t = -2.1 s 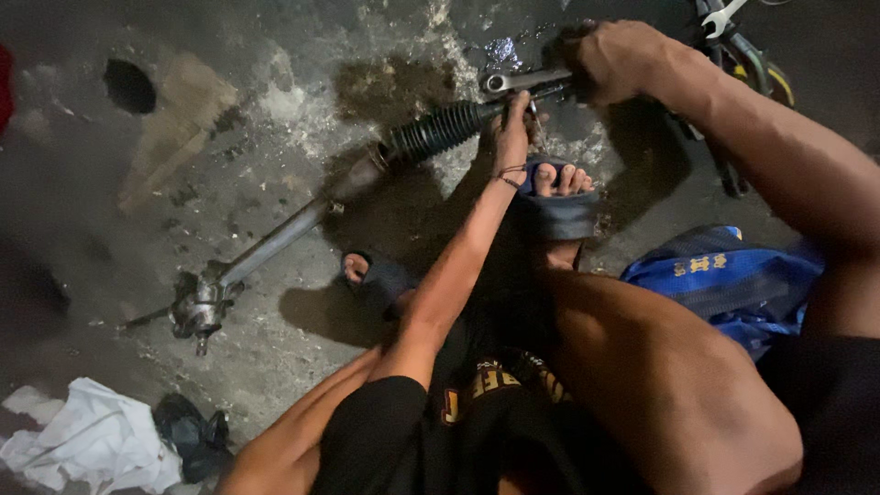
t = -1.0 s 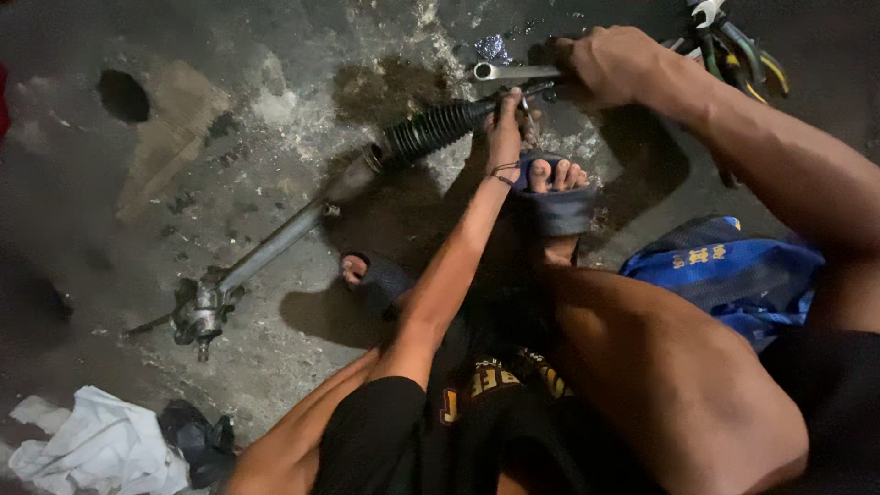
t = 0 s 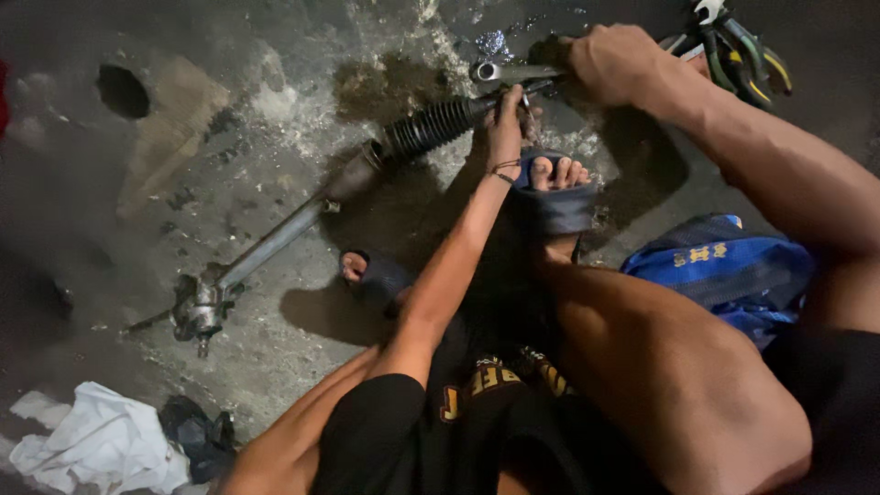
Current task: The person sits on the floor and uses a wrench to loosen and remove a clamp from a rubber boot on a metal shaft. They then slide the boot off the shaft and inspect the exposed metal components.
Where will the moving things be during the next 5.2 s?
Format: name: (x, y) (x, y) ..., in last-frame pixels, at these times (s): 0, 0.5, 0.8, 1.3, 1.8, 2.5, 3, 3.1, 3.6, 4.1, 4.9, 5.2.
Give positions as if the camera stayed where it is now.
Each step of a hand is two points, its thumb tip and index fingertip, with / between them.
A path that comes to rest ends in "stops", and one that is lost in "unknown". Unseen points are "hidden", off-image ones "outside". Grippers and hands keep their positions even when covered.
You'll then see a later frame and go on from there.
large silver combination wrench: (557, 71) (561, 56) (556, 64) (555, 56) (554, 55) (558, 60) (561, 58) (562, 56) (562, 54) (562, 57) (563, 46) (559, 58)
right hand: (581, 74)/(586, 53) (584, 71)/(583, 38) (579, 76)/(583, 46) (584, 70)/(584, 43) (582, 77)/(576, 39) (588, 80)/(573, 37) (584, 90)/(574, 37) (590, 92)/(573, 39) (585, 91)/(574, 39) (572, 89)/(575, 44) (585, 87)/(576, 30) (586, 92)/(572, 40)

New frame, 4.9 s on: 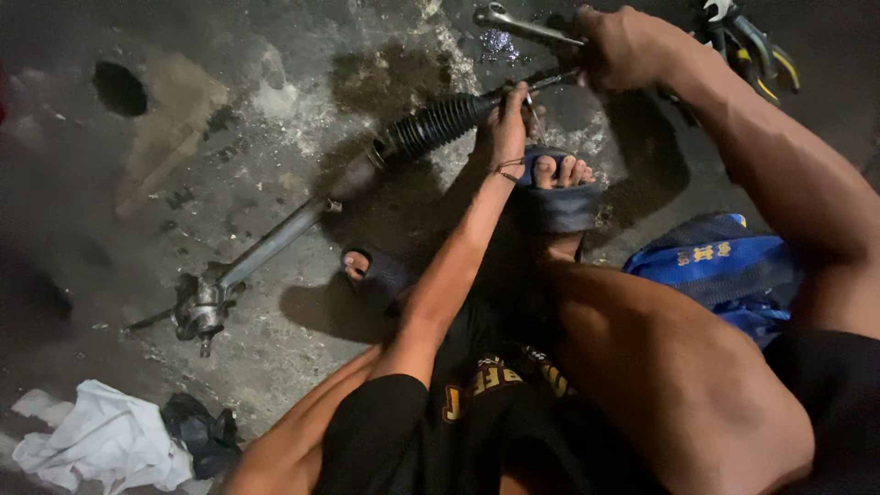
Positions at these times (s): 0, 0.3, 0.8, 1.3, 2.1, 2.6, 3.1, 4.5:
right hand: (589, 80)/(580, 22) (590, 86)/(576, 32) (592, 73)/(569, 22) (599, 79)/(580, 23) (595, 73)/(580, 23) (600, 72)/(608, 47) (592, 65)/(581, 33) (600, 70)/(610, 47)

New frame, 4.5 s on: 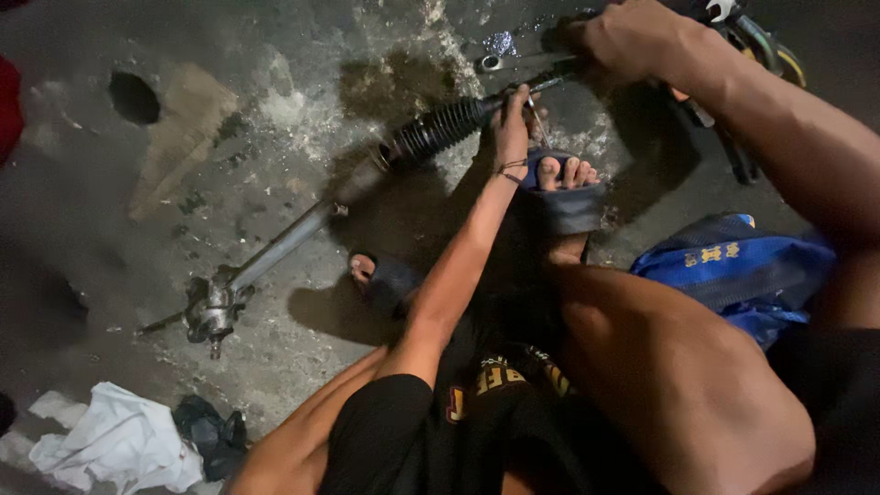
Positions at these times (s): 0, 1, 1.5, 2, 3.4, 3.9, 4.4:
right hand: (604, 71)/(613, 48) (606, 65)/(580, 36) (601, 86)/(587, 42) (606, 76)/(591, 39) (610, 66)/(594, 37) (612, 60)/(623, 52) (609, 77)/(624, 52)

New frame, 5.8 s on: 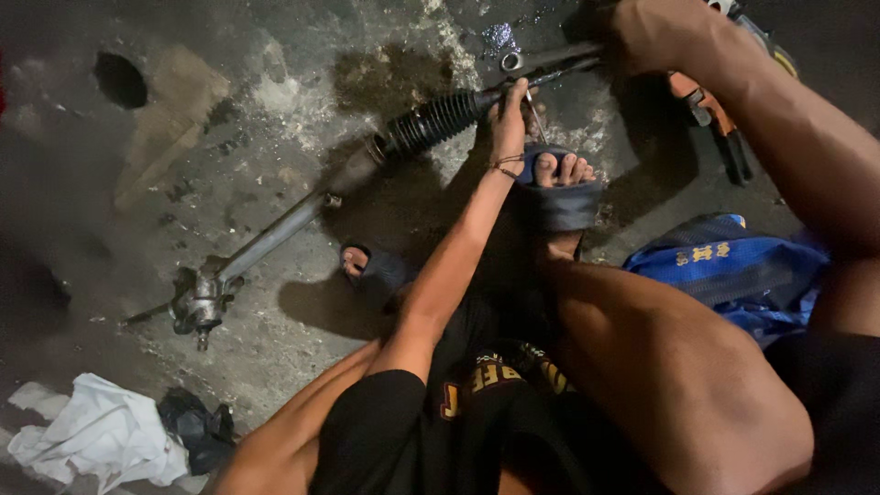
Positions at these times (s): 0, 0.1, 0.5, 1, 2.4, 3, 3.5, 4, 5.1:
steering rack with black rubber boot: (341, 180) (340, 178) (341, 179) (338, 180) (340, 199) (340, 192) (353, 164) (360, 135) (376, 119)
large silver combination wrench: (584, 49) (588, 30) (601, 10) stops
slim silver combination wrench: (535, 115) (535, 114) (535, 114) (533, 119) (643, 107) stops
left hand: (521, 81)/(538, 93) (520, 80)/(538, 91) (520, 78)/(535, 91) (517, 80)/(534, 91) (389, 202)/(352, 155) (358, 212)/(323, 173) (372, 194)/(320, 159) (457, 99)/(409, 37) (534, 58)/(526, 13)
right hand: (629, 71)/(636, 42) (634, 67)/(642, 33) (562, 89)/(554, 49) (583, 81)/(585, 18) (545, 114)/(544, 73) (531, 38)/(518, 21) outside (495, 69)/outside outside

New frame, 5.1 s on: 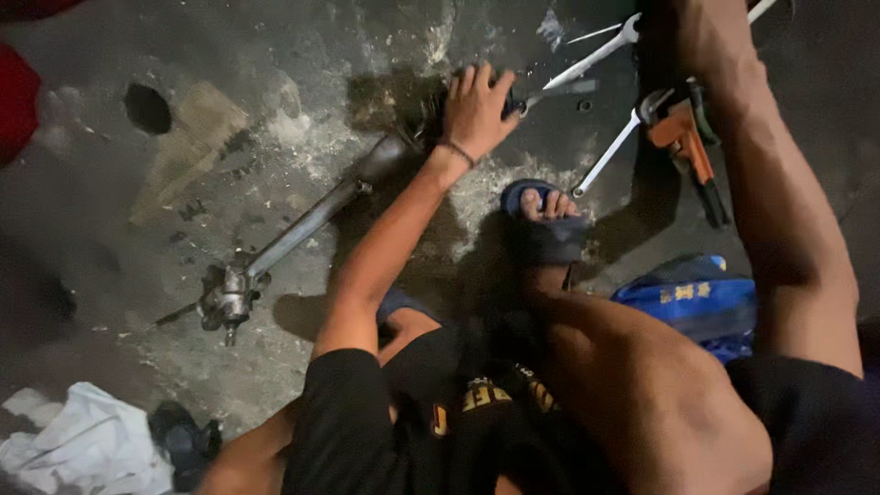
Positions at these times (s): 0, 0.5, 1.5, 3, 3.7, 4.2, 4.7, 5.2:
steering rack with black rubber boot: (371, 165) (363, 193) (360, 197) (358, 203) (352, 202) (359, 209) stops
thin screwdriver with dark green handle: (619, 26) (612, 77) (555, 135) (540, 131) (537, 133) (533, 152) (538, 167) (543, 182)
left hand: (514, 119)/(506, 82) (494, 138)/(478, 96) (497, 141)/(482, 99) (497, 146)/(491, 112) (492, 145)/(490, 124) (498, 155)/(495, 130) (504, 179)/(502, 156) (500, 194)/(502, 161)
right hand: (667, 20)/outside (631, 78)/(643, 49) (585, 130)/(594, 121) (566, 127)/(567, 123) (553, 142)/(561, 141) (558, 145)/(567, 129) (577, 168)/(565, 148) (580, 190)/(564, 161)

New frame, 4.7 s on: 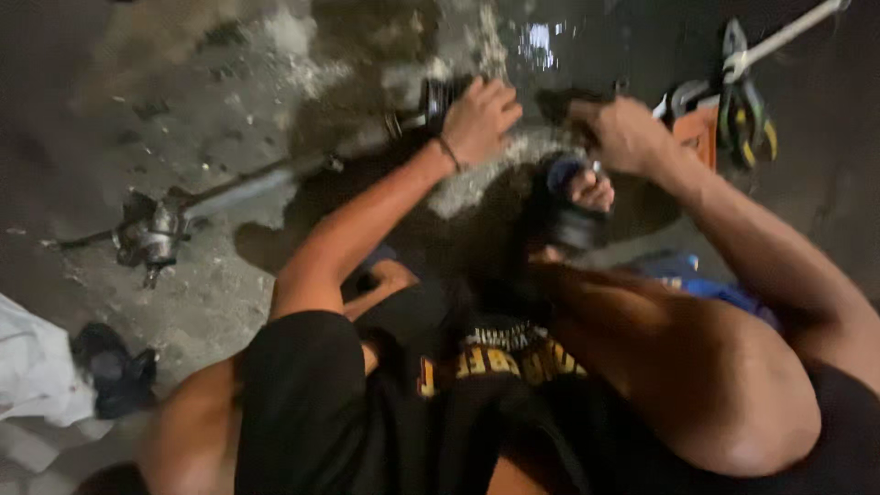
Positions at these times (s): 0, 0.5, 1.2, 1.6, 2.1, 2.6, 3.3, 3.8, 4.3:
steering rack with black rubber boot: (351, 148) (350, 150) (355, 163) (352, 165) (350, 156) (298, 86) (336, 138) (350, 132) (349, 136)
thin screwdriver with dark green handle: (552, 135) (558, 148) (553, 160) (550, 160) (550, 154) (542, 46) (569, 50) (575, 59) (568, 67)
left hand: (505, 147)/(510, 122) (499, 161)/(510, 127) (383, 179)/(382, 134) (382, 178)/(382, 131) (383, 172)/(384, 122) (347, 94)/(336, 41) (487, 117)/(453, 33) (505, 95)/(497, 51) (504, 97)/(508, 56)
right hand: (584, 149)/(577, 126) (581, 172)/(572, 140) (578, 180)/(565, 161) (577, 168)/(561, 157) (567, 169)/(559, 166) (542, 69)/(554, 60) (576, 64)/(585, 46) (595, 63)/(585, 48) (602, 68)/(588, 56)

